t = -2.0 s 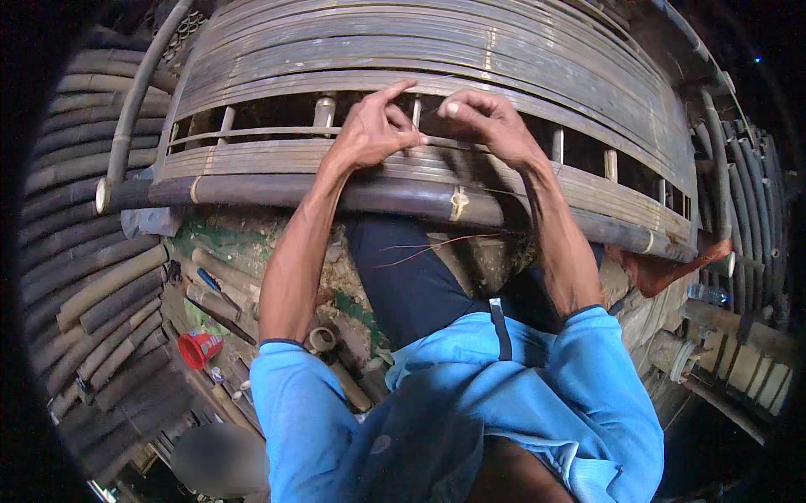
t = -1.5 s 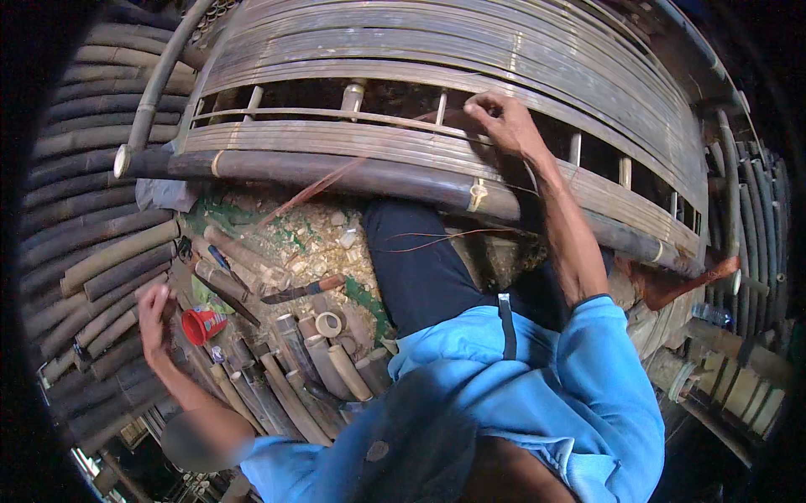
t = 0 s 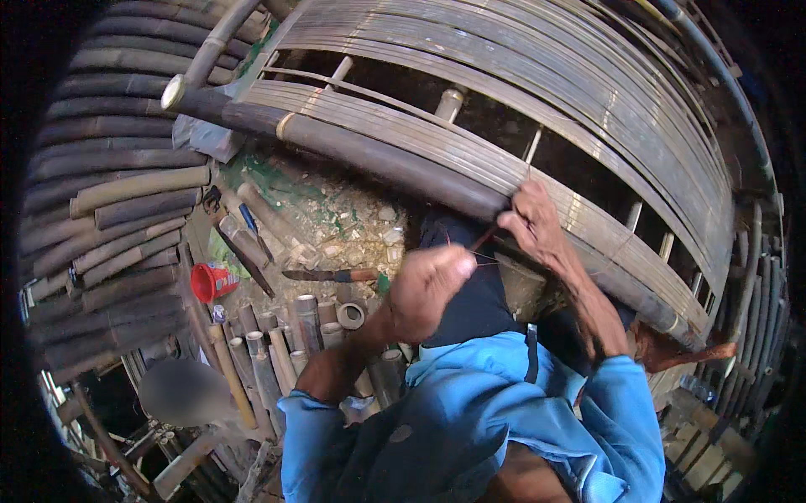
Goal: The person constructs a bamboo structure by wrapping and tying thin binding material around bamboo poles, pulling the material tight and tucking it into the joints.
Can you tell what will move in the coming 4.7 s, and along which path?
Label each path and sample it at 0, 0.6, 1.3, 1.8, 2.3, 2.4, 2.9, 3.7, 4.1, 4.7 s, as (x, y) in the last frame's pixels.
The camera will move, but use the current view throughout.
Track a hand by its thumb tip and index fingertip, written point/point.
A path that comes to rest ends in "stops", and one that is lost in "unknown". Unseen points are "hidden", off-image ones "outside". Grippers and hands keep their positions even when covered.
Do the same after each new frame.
thin copper-colored binding strand: (485, 236) (515, 198) (518, 192) hidden hidden hidden hidden hidden hidden hidden
thin copper-colored binding strand: hidden (319, 100) (316, 102) (171, 159) (350, 89) (349, 90) (326, 89) (289, 163) (302, 119) (273, 124)
left hand: (463, 249)/(458, 277) (302, 61)/(290, 60) (305, 104)/(293, 107) (84, 217)/(83, 201) (344, 69)/(345, 65) (344, 75)/(347, 70) (329, 80)/(335, 45) (198, 366)/(196, 374) (277, 142)/(274, 143) (230, 119)/(229, 136)
right hand: (493, 218)/(522, 216) (477, 242)/(505, 235) (481, 241)/(502, 234) (415, 102)/(411, 90) (364, 84)/(367, 76) (361, 84)/(366, 87) (352, 68)/(348, 73) (379, 92)/(398, 109) (378, 96)/(399, 114) (381, 95)/(396, 104)

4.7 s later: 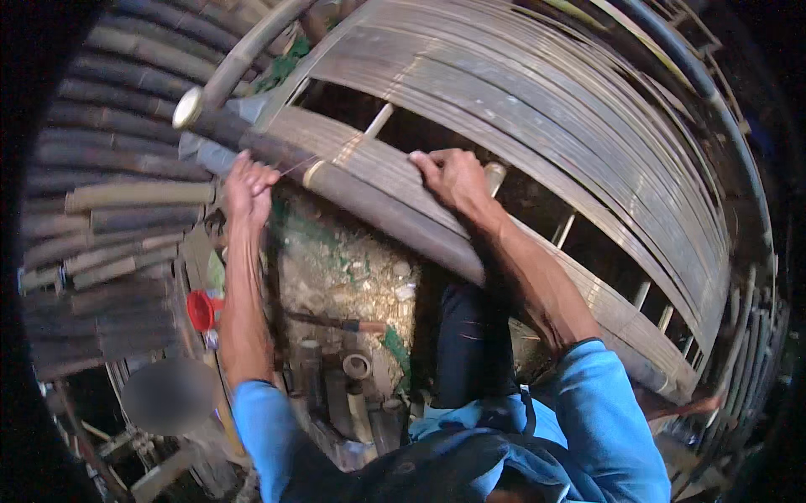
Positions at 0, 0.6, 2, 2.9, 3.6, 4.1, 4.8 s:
thin copper-colored binding strand: (296, 166) (351, 139) hidden hidden (303, 172) (248, 167) (373, 129)
long thin bamboo slat: (576, 209) (564, 188) (566, 220) (552, 233) (565, 237) stops
left hand: (249, 152)/(248, 173) (346, 145)/(315, 118) (486, 178)/(480, 150) (518, 221)/(508, 199) (294, 177)/(261, 173) (128, 226)/(130, 208) (375, 113)/(373, 101)
right hand: (417, 154)/(429, 162) (562, 194)/(559, 177) (666, 289)/(669, 291) (659, 325)/(673, 313) (482, 180)/(486, 154) (414, 124)/(419, 126) (391, 122)/(398, 130)

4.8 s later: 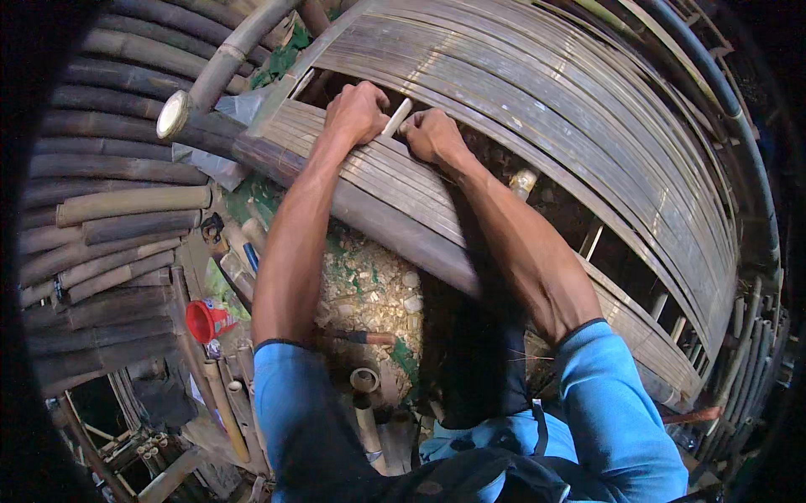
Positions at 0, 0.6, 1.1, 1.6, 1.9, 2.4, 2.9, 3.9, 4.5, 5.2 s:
thin copper-colored binding strand: (527, 278) (527, 278) (527, 278) (527, 278) (527, 278) (527, 278) (527, 278) (522, 229) (530, 244) (404, 238)
thin copper-colored binding strand: (382, 136) (375, 144) (289, 204) (305, 195) (332, 182) (289, 186) (356, 152) hidden hidden hidden
left hand: (384, 118)/(381, 104) (386, 136)/(353, 84) (200, 243)/(191, 270) (219, 373)/(205, 377) (293, 198)/(294, 185) (215, 184)/(220, 203) (436, 300)/(408, 264) (558, 217)/(556, 209) (596, 258)/(604, 195) (233, 352)/(227, 349)
right hand: (401, 129)/(409, 137) (401, 140)/(406, 143) (421, 143)/(432, 145) (436, 158)/(442, 164) (436, 160)/(445, 165) (430, 163)/(441, 169) (604, 249)/(601, 247) (566, 240)/(569, 219) (616, 262)/(605, 258) (605, 276)/(598, 280)

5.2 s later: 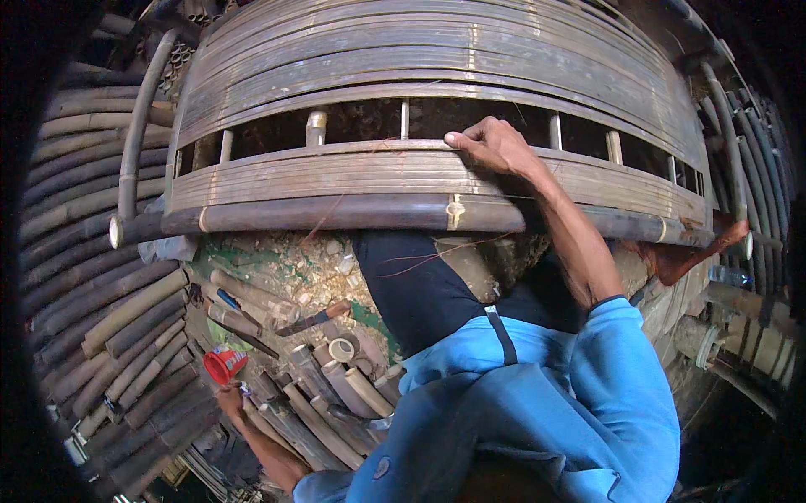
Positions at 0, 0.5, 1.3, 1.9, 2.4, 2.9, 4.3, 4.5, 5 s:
thin copper-colored binding strand: (325, 220) (378, 199) (358, 242) (383, 166) hidden hidden hidden hidden hidden
thin copper-colored binding strand: hidden (551, 173) (551, 173) (552, 186) (512, 233) (530, 164) (469, 244) (456, 236) (365, 231)
left hand: (232, 371)/(231, 372) (355, 227)/(357, 232) (294, 279)/(312, 311) (378, 275)/(341, 253) (411, 233)/(416, 237) (517, 130)/(507, 132) outside/(302, 498) (267, 496)/(286, 480) (183, 338)/(208, 364)
right hand: (448, 140)/(463, 150) (449, 141)/(465, 148) (367, 234)/(388, 206) (553, 174)/(561, 151) (545, 268)/(539, 197) (554, 142)/(547, 133) (724, 185)/(729, 170) (574, 190)/(582, 163) (539, 208)/(550, 182)

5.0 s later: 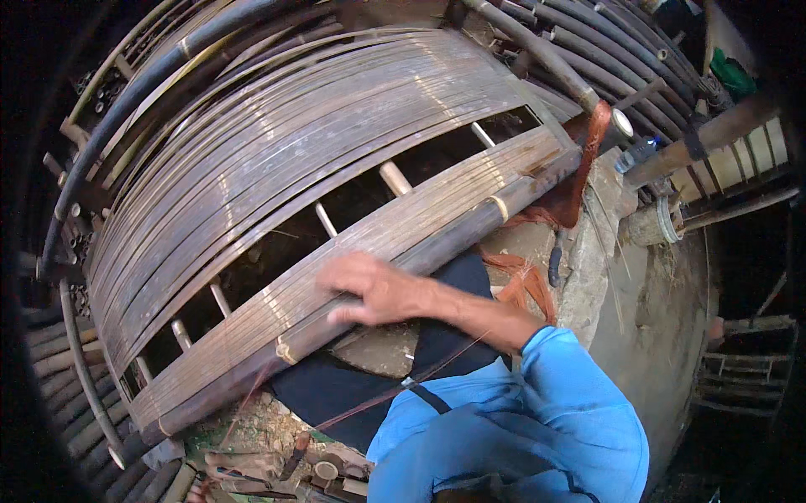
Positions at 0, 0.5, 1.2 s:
thin copper-colored binding strand: (256, 387) (306, 301) (349, 264)
left hand: outside (186, 431)/(180, 433) (421, 235)/(408, 242)
right hand: (338, 306)/(334, 276) (440, 170)/(457, 168) (434, 173)/(441, 169)

